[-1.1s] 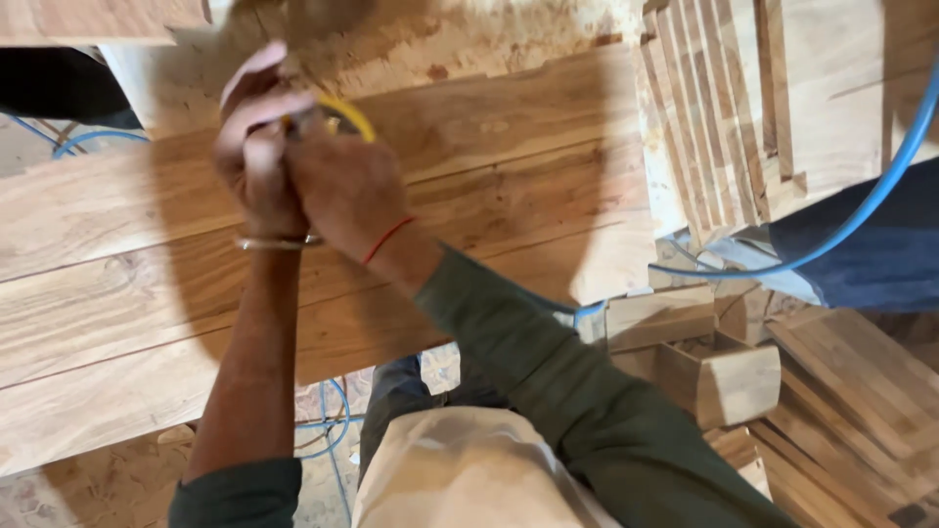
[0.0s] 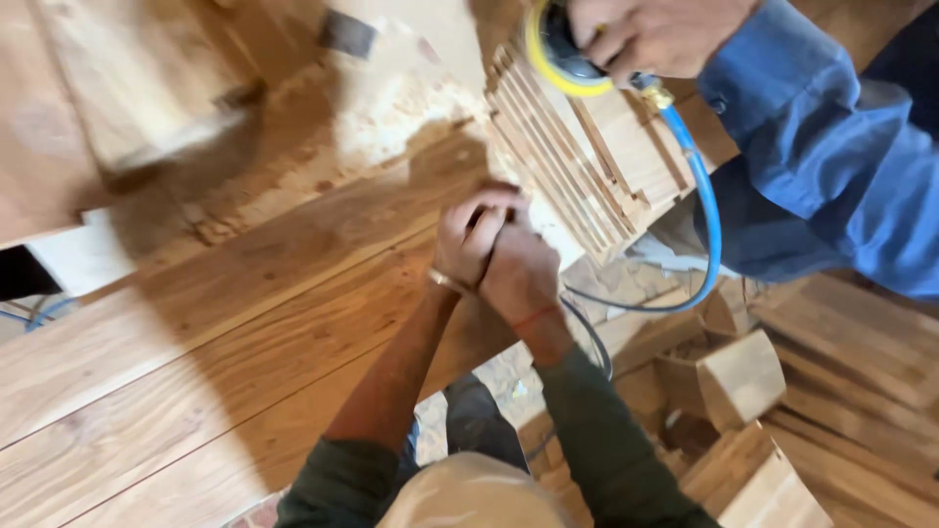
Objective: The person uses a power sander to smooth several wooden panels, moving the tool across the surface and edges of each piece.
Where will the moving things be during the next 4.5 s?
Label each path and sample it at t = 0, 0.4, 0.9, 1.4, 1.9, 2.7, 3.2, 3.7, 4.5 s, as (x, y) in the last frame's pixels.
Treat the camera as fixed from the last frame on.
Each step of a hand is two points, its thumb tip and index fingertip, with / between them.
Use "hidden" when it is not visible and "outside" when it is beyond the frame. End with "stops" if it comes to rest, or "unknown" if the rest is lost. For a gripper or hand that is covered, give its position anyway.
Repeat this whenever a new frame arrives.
yellow and black orbital sander: (499, 223) (270, 356) (319, 313) (355, 294) (256, 511) (183, 515) outside (491, 361) (565, 416)
long wooden panel: (257, 345) (257, 345) (257, 345) (257, 345) (257, 345) (263, 319) (269, 328) (283, 306) (283, 330)
left hand: (499, 207)/(518, 202) (230, 368)/(250, 342) (235, 398)/(166, 389) (439, 420)/(435, 383) (428, 461)/(437, 429) outside outside outside (317, 285)/(279, 236)
right hand: (488, 250)/(485, 251) (263, 385)/(259, 381) (337, 350)/(333, 271) (370, 325)/(361, 244) outside/(222, 503) (230, 514)/(145, 508) outside (493, 382)/(500, 351) (561, 428)/(578, 387)

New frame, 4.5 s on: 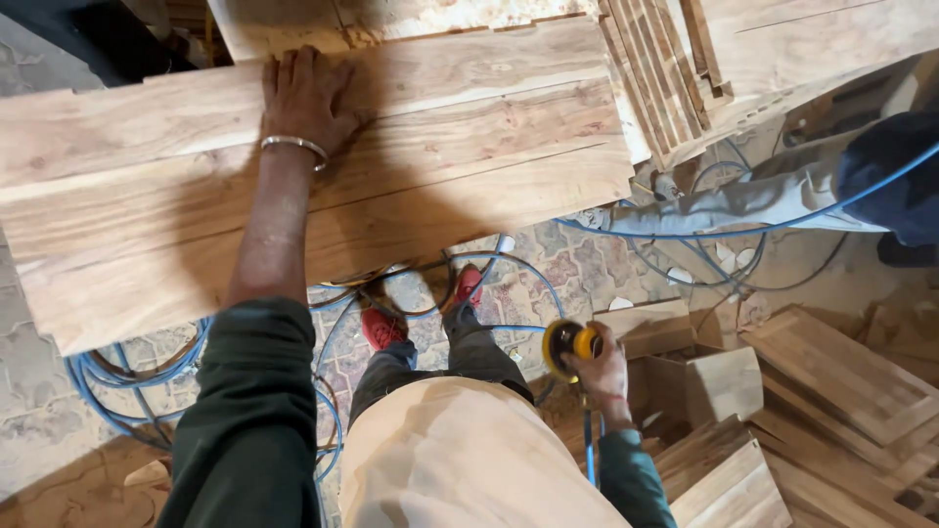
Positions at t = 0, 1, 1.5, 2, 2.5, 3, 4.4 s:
yellow and black orbital sander: (572, 348) (514, 311) (487, 274) (418, 267) (318, 182) (265, 148) outside
long wooden panel: (323, 179) (328, 233) (290, 78) (215, 66) (170, 65) (224, 55) outside
left hand: (373, 114)/(350, 57) (402, 276)/(453, 217) (261, 61)/(200, 43) (110, 35)/(30, 7) (88, 49)/(2, 16) (79, 46)/(4, 5) outside
right hand: (565, 358)/(592, 322) (510, 329)/(530, 287) (487, 298)/(501, 249) (427, 292)/(428, 227) (332, 211)/(342, 149) (279, 171)/(274, 112) outside

